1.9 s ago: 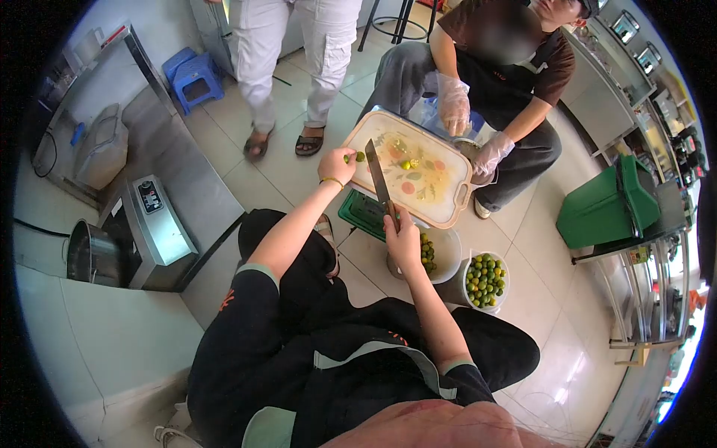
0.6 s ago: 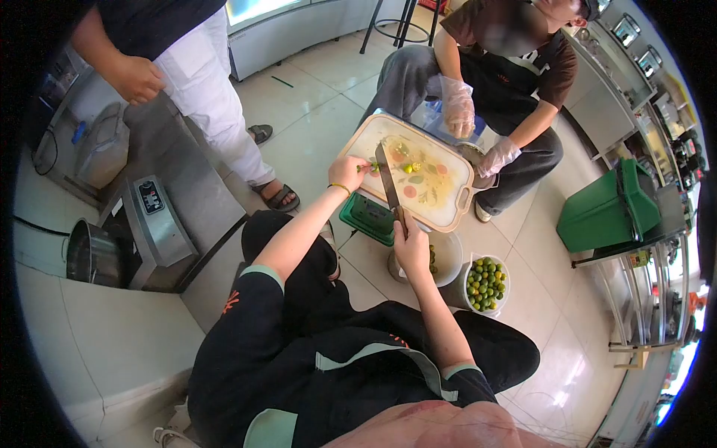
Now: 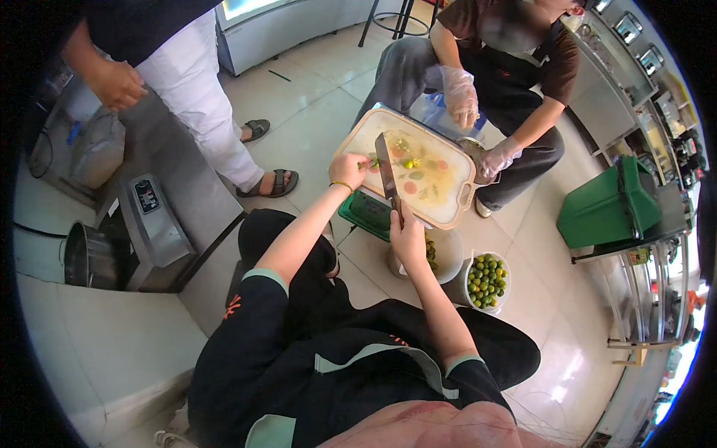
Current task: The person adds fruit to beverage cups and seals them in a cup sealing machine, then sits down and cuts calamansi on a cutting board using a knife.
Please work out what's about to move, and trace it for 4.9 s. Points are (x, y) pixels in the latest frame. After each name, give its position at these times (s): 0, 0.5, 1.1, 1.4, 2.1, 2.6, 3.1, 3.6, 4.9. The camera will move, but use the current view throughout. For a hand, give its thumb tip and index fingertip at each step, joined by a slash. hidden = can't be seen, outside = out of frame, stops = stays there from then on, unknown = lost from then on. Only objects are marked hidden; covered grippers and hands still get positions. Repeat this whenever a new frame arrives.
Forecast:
kitchen knife with wooden handle: (389, 179) (382, 184) (415, 190) (403, 187) (389, 192) (380, 184) (374, 185) (402, 193) (388, 188)
green calamansi: (372, 164) (372, 164) (393, 161) (402, 163) (411, 166) (411, 166) (411, 166) (411, 166) hidden
green calamansi: hidden hidden hidden (348, 153) (362, 165) (362, 165) (361, 166) (391, 166) (417, 158)
left hand: (368, 164)/(370, 163) (366, 164)/(369, 162) (360, 145)/(357, 137) (356, 155)/(344, 147) (358, 167)/(357, 163) (356, 166)/(359, 165) (356, 169)/(360, 167) (377, 165)/(376, 164) (362, 164)/(362, 160)
right hand: (394, 213)/(400, 198) (384, 216)/(393, 203) (420, 228)/(429, 211) (411, 222)/(418, 207) (398, 226)/(405, 212) (386, 219)/(393, 205) (377, 216)/(384, 208) (410, 228)/(417, 214) (396, 224)/(404, 208)

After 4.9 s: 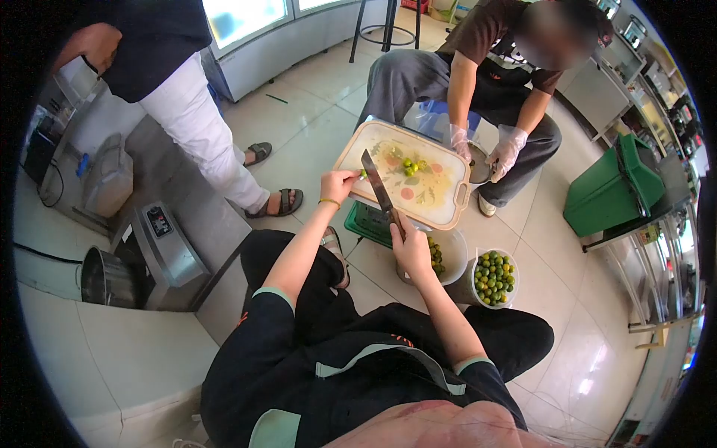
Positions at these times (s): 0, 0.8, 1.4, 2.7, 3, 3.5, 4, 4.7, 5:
kitchen knife with wooden handle: (382, 195) (374, 185) (379, 188) (427, 237) (431, 236) (426, 241) (437, 226) (421, 195) (395, 201)
left hand: (358, 175)/(358, 172) (358, 176)/(360, 174) (361, 172)/(363, 168) (439, 270)/(438, 264) (435, 273)/(434, 266) (433, 277)/(432, 269) (425, 277)/(426, 266) (380, 182)/(377, 172) (376, 188)/(372, 180)
right hand: (393, 228)/(399, 212) (382, 213)/(386, 203) (393, 217)/(398, 204) (437, 270)/(441, 249) (436, 270)/(443, 248) (433, 271)/(439, 249) (446, 265)/(450, 247) (429, 226)/(435, 213) (409, 235)/(415, 220)

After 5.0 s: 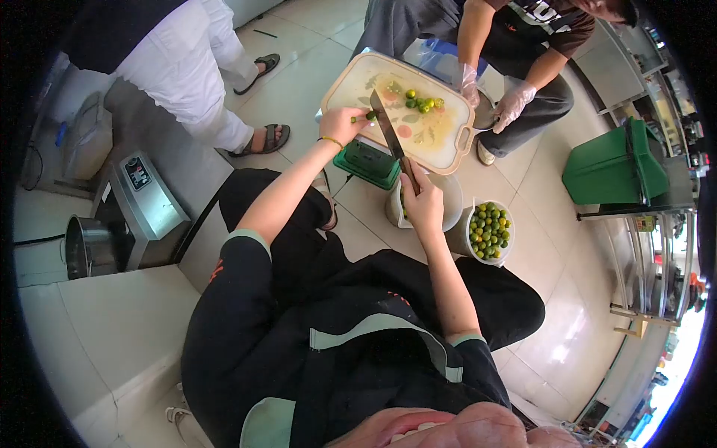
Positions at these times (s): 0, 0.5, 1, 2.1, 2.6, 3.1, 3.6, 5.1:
kitchen knife with wooden handle: (392, 139) (388, 139) (379, 121) (412, 142) (402, 145) (396, 141) (396, 134) (414, 143)
green calamansi: (371, 115) (370, 116) (374, 117) (403, 109) (403, 109) (403, 109) (403, 109) hidden
green calamansi: hidden hidden hidden (373, 114) (372, 115) (379, 114) (379, 112) (406, 113)
left hand: (370, 123)/(366, 115) (370, 114)/(367, 110) (369, 117)/(368, 117) (383, 122)/(371, 106) (366, 121)/(364, 111) (369, 117)/(370, 112) (368, 116)/(372, 114) (373, 105)/(376, 90)
right hand: (405, 177)/(413, 161) (394, 175)/(402, 160) (379, 156)/(392, 145) (421, 179)/(429, 166) (413, 186)/(421, 171) (406, 181)/(414, 167) (404, 175)/(413, 161) (421, 181)/(429, 164)

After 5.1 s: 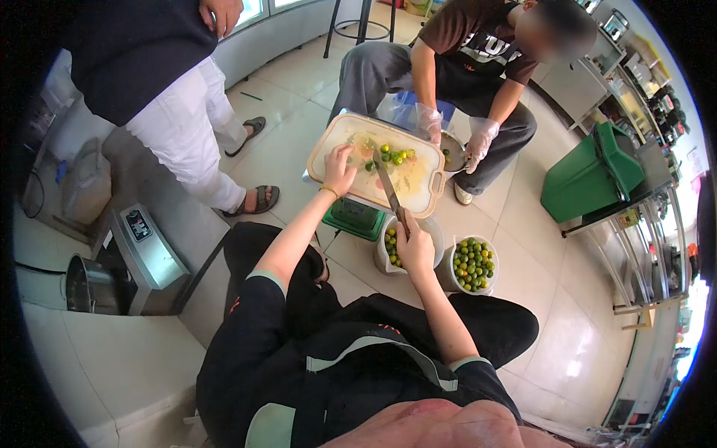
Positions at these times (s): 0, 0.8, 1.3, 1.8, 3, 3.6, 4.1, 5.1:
kitchen knife with wooden handle: (390, 193) (376, 194) (366, 182) (359, 180) (370, 208) (414, 217) (402, 205) (370, 197)
left hand: (352, 163)/(353, 149) (350, 175)/(350, 173) (346, 172)/(348, 170) (345, 171)/(346, 168) (411, 268)/(417, 255) (416, 270)/(420, 261) (365, 210)/(367, 198) (341, 174)/(343, 172)
right hand: (399, 225)/(405, 210) (388, 227)/(394, 213) (376, 210)/(380, 198) (363, 206)/(370, 194) (405, 231)/(403, 211) (428, 252)/(432, 230) (418, 237)/(420, 218) (386, 226)/(389, 211)

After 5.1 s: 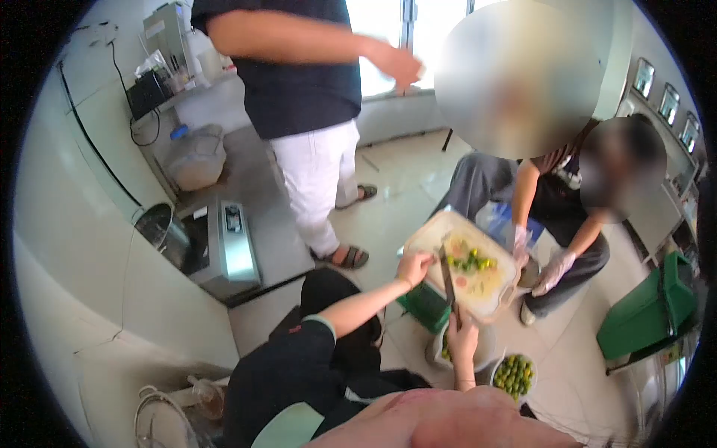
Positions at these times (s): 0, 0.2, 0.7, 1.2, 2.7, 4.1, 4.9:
kitchen knife with wooden handle: (449, 287) (444, 289) (449, 289) (447, 287) (467, 307) (464, 297) (454, 293)
yellow-green calamansi: hidden hidden hidden hidden hidden (433, 340) (428, 254)
left hand: (431, 261)/(433, 260) (431, 259)/(430, 258) (431, 269)/(433, 264) (431, 268)/(429, 263) (419, 248)/(417, 247) (433, 344)/(433, 339) (428, 256)/(426, 252)
right hand: (453, 316)/(460, 304) (448, 316)/(455, 305) (451, 318)/(459, 306) (446, 318)/(455, 308) (467, 342)/(476, 330) (469, 326)/(473, 311) (462, 325)/(469, 311)

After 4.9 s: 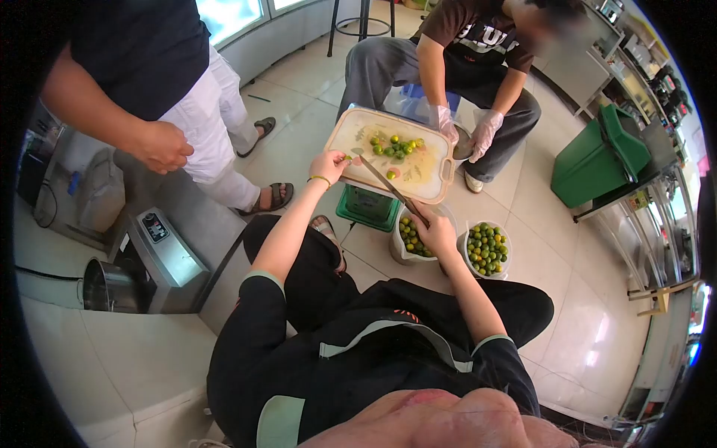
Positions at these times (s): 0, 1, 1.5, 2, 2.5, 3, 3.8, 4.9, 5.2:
kitchen knife with wooden handle: (391, 188) (379, 175) (386, 180) (385, 179) (380, 175) (380, 174) (396, 172) (400, 185) (392, 187)
yellow-green calamansi: (347, 159) (360, 155) (366, 159) (366, 160) (363, 160) (364, 161) (378, 157) stops
left hand: (349, 162)/(345, 158) (358, 161)/(356, 157) (363, 163)/(362, 157) (360, 163)/(362, 162) (359, 166)/(363, 163) (358, 165)/(363, 163) (358, 161)/(358, 158) (418, 251)/(419, 248) (419, 252)/(421, 248)
right hand: (413, 217)/(415, 201) (390, 203)/(396, 190) (398, 209)/(403, 197) (397, 208)/(401, 196) (393, 205)/(398, 192) (389, 205)/(397, 191) (410, 202)/(414, 187) (419, 215)/(420, 198) (411, 213)/(411, 199)

